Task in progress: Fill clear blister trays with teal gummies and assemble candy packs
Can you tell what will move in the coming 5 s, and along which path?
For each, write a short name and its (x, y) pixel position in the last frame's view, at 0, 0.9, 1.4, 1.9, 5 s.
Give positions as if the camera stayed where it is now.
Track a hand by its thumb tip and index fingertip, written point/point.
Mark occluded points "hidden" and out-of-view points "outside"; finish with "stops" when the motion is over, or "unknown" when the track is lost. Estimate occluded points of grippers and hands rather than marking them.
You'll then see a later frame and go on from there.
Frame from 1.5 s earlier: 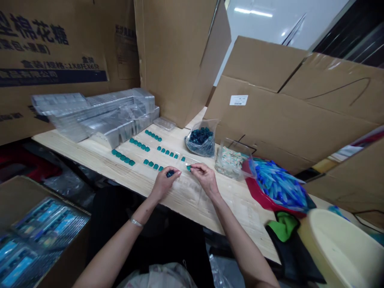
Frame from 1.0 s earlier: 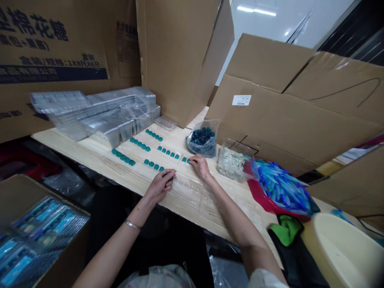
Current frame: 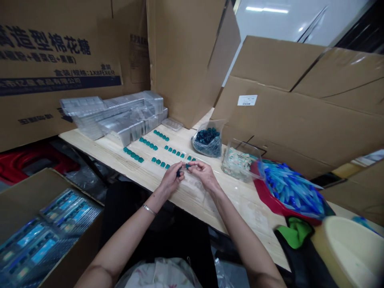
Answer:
teal gummy: (188, 166) (193, 171) (200, 162) stops
left hand: (184, 162)/(185, 164) (194, 172)/(193, 172) (190, 172)/(188, 173) (179, 161)/(187, 166) (183, 175)/(185, 175)
right hand: (189, 168)/(189, 163) (196, 175)/(195, 171) (202, 162)/(199, 160) (197, 163)/(195, 160) unknown

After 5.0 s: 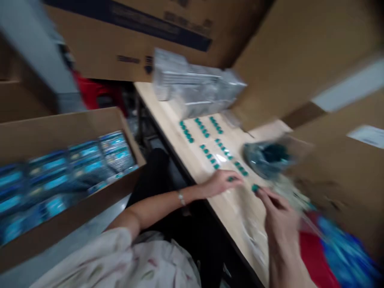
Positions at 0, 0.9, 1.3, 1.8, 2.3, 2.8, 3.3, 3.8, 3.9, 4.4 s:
handful of teal gummies: (232, 179) (226, 179) (233, 181) (239, 182) (239, 182) (242, 184) (243, 186) hidden hidden hidden
left hand: (244, 184)/(246, 185) (235, 168)/(236, 172) (240, 168)/(246, 172) (255, 187)/(252, 181) (255, 187)/(251, 184) (252, 187)/(256, 186) (251, 190)/(257, 189) (252, 195)/(255, 198) (251, 193)/(255, 196) (250, 189)/(257, 189)

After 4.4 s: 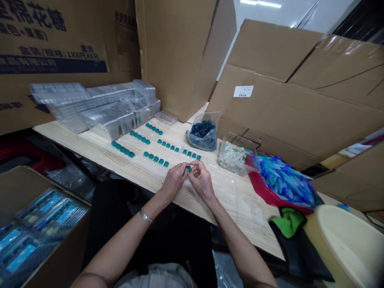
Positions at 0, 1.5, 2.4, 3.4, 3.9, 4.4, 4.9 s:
teal gummy: (189, 169) (203, 160) stops
teal gummy: hidden hidden (183, 167) (228, 182) (229, 186) (229, 190) (212, 189)
left hand: (188, 170)/(192, 166) (182, 163)/(186, 164) (185, 169)/(184, 166) (227, 185)/(224, 183) unknown
right hand: (190, 171)/(191, 164) (203, 160)/(202, 160) (186, 167)/(185, 168) (253, 202)/(250, 197) outside outside (213, 191)/(210, 186)

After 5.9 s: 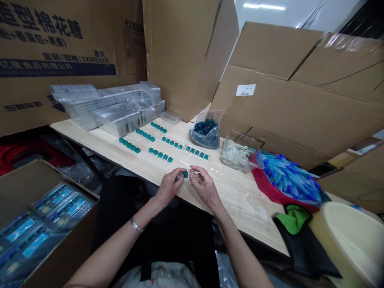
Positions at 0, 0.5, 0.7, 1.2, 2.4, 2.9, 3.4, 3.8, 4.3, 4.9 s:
teal gummy: (185, 174) (185, 166) (180, 165) (178, 164) hidden hidden (179, 165) stops
teal gummy: hidden hidden hidden hidden (174, 169) (179, 170) (185, 172) (183, 167) stops
left hand: (184, 175)/(188, 170) (175, 180)/(179, 177) (175, 180)/(179, 178) (177, 177)/(178, 179) (168, 157)/(182, 159) (177, 171)/(179, 165) (180, 178)/(180, 173) (178, 178)/(181, 179) (182, 167)/(186, 164) (214, 135)/(214, 128)
right hand: (190, 175)/(188, 169) (186, 167)/(184, 165) (181, 165)/(177, 164) (178, 168)/(173, 169) (176, 170)/(175, 168) (183, 171)/(180, 169) (187, 172)/(188, 169) (184, 167)/(181, 169) (196, 168)/(192, 163) (243, 210)/(237, 205)

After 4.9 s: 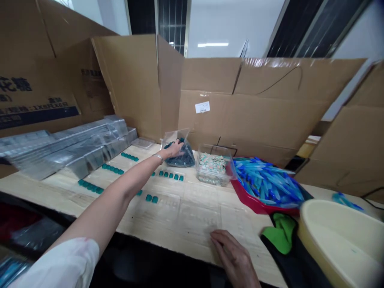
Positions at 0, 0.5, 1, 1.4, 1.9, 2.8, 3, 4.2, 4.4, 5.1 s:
teal gummy: hidden hidden hidden hidden hidden hidden hidden (164, 205) (163, 212) (162, 218)
handful of teal gummies: hidden hidden (175, 164) (163, 200) (176, 149) (171, 146) (170, 164) (153, 208) (151, 215) (152, 228)
left hand: (184, 155)/(184, 146) (180, 142)/(180, 142) (183, 152)/(183, 157) (174, 177)/(176, 183) (186, 153)/(184, 145) (175, 142)/(173, 142) (172, 157)/(172, 158) (162, 206)/(163, 206) (162, 211)/(162, 213) (160, 218)/(164, 221)
right hand: (217, 242)/(209, 237) (216, 247)/(209, 239) (210, 201)/(207, 192) (182, 190)/(180, 184) (193, 218)/(188, 216) (198, 202)/(195, 197) (185, 187)/(187, 180) (166, 208)/(170, 206) (165, 215)/(168, 210) (165, 219)/(167, 212)

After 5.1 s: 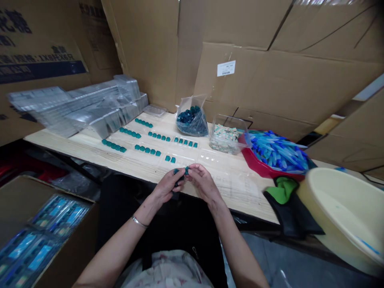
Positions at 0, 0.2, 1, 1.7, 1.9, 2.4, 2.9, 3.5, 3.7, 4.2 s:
teal gummy: (187, 170) (185, 176) (179, 160) (175, 160) (175, 160) hidden hidden hidden hidden hidden
handful of teal gummies: (178, 178) (177, 181) (164, 178) (165, 173) (169, 172) (174, 170) (174, 168) (177, 164) stops
left hand: (186, 170)/(187, 174) (184, 174)/(186, 176) (167, 167)/(171, 170) (163, 160)/(173, 164) (167, 159)/(176, 163) (174, 158)/(180, 163) (177, 158)/(180, 161) (187, 163)/(185, 159) (185, 162)/(184, 159) (183, 162)/(186, 164)
right hand: (190, 171)/(190, 167) (188, 176)/(189, 171) (182, 161)/(179, 160) (175, 167)/(173, 165) (174, 172)/(170, 169) (183, 168)/(178, 168) (184, 166)/(181, 164) (189, 157)/(191, 157) (187, 160)/(185, 156) (187, 163)/(180, 161)

